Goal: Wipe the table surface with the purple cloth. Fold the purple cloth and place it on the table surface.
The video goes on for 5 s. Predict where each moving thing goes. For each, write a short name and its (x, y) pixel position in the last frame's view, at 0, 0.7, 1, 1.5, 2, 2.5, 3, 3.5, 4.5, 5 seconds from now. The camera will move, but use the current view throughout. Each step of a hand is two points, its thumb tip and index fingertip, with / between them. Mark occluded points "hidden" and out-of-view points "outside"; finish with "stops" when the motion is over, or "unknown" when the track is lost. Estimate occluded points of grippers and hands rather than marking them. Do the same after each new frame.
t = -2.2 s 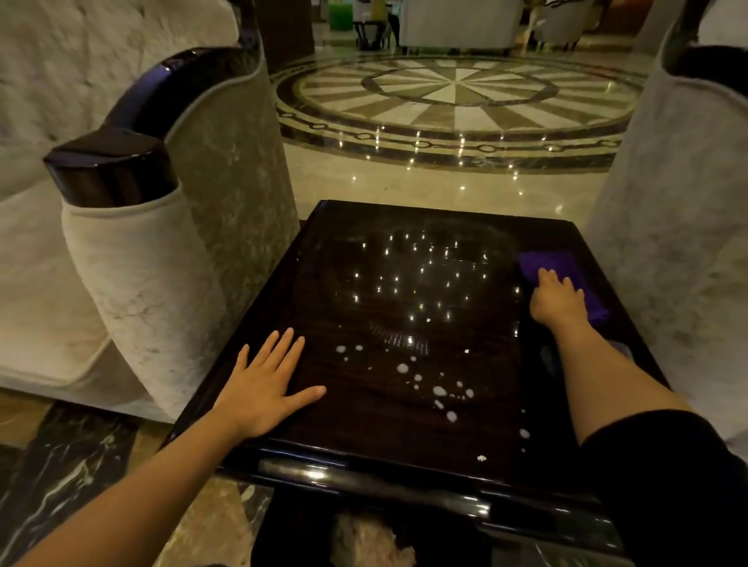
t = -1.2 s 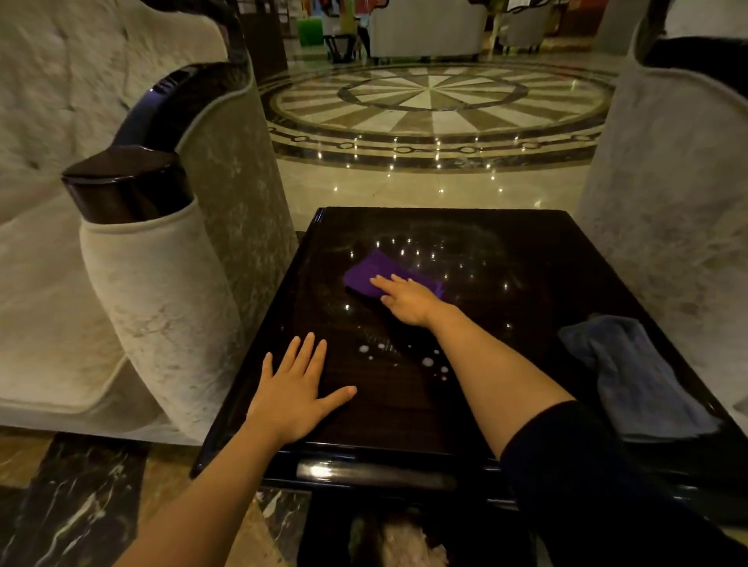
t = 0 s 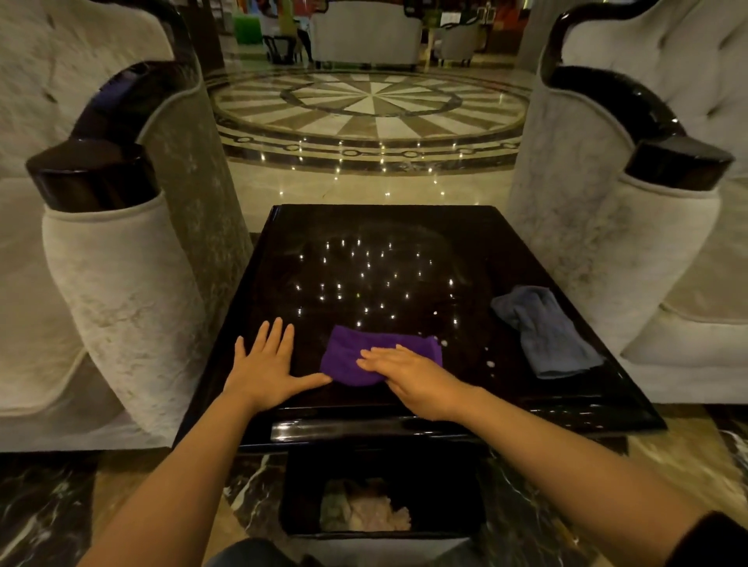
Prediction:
purple cloth: (376, 355) (431, 412) (454, 305) (430, 302) (444, 322) (416, 403) (385, 460) (398, 432) (390, 434) (405, 446)
left hand: (329, 377)/(288, 321) (328, 370)/(296, 320) (327, 369)/(299, 319) (327, 372)/(299, 320) (327, 374)/(300, 320) (328, 370)/(298, 320) (323, 363)/(297, 321) (385, 365)/(385, 390) (342, 391)/(356, 383) (351, 397)/(363, 396)
right hand: (387, 375)/(357, 355) (447, 376)/(414, 363) (468, 269)/(442, 258) (456, 321)/(423, 289) (440, 333)/(428, 307) (403, 417)/(388, 379) (382, 422)/(365, 411) (386, 400)/(362, 383) (433, 379)/(428, 372) (441, 390)/(435, 382)

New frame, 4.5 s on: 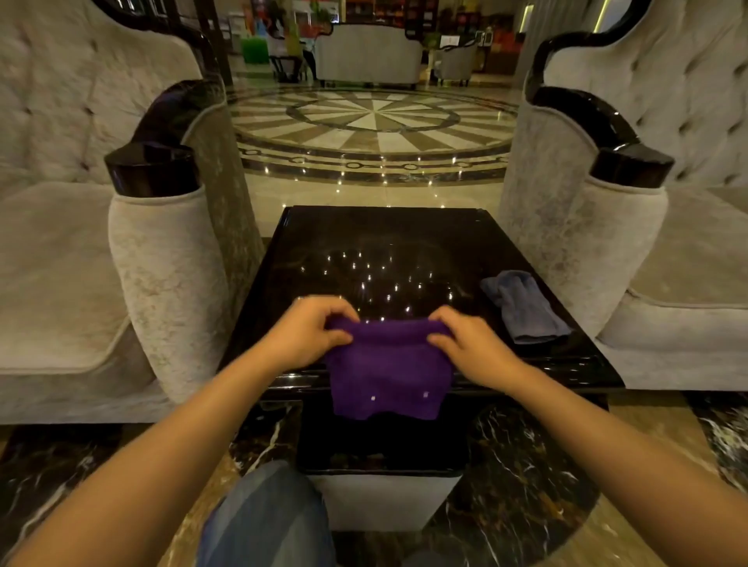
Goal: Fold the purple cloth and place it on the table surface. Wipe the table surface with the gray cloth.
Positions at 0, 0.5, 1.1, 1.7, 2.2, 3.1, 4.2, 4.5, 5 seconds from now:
purple cloth: (389, 368) (401, 379) (413, 246) (407, 320) (394, 316) (469, 232) (474, 240) stops
gray cloth: (525, 306) (525, 306) (525, 306) (525, 306) (525, 306) (525, 306) (509, 295) (480, 299) (395, 340)
left hand: (351, 338)/(363, 329) (358, 346)/(368, 340) (370, 243)/(382, 234) (373, 298)/(375, 292) (356, 294)/(353, 282) (362, 289)/(354, 269) (326, 311)/(320, 286) (323, 324)/(317, 297) (322, 324)/(316, 297)
right hand: (425, 330)/(420, 326) (431, 339)/(426, 333) (455, 238)/(451, 228) (434, 308)/(433, 294) (409, 336)/(383, 311) (462, 244)/(472, 238) (487, 287)/(497, 266) (454, 292)/(455, 271) (366, 359)/(345, 337)

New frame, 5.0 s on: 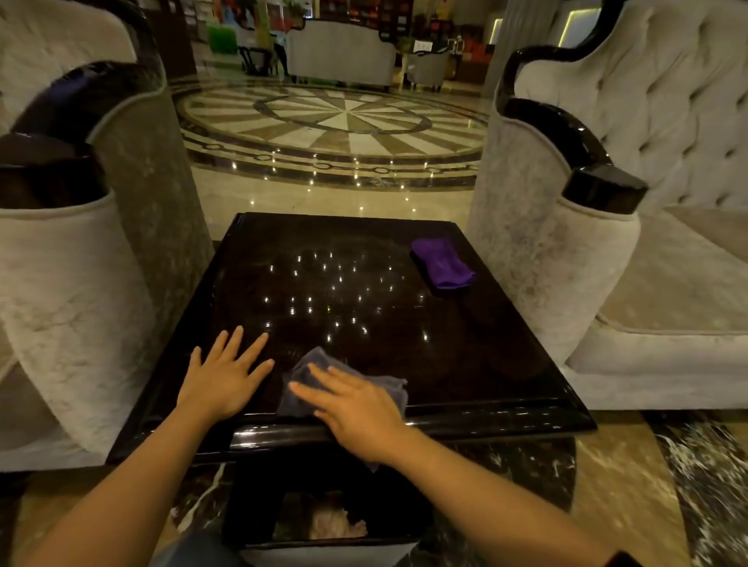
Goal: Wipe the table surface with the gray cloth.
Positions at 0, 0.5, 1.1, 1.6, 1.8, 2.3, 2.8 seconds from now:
gray cloth: (345, 395) (394, 294) (381, 295) (325, 348) (323, 378) (342, 399) (471, 324)
right hand: (314, 408)/(291, 380) (385, 281)/(371, 259) (361, 286)/(364, 269) (306, 352)/(286, 336) (309, 386)/(285, 369) (356, 386)/(327, 366) (454, 317)/(460, 298)

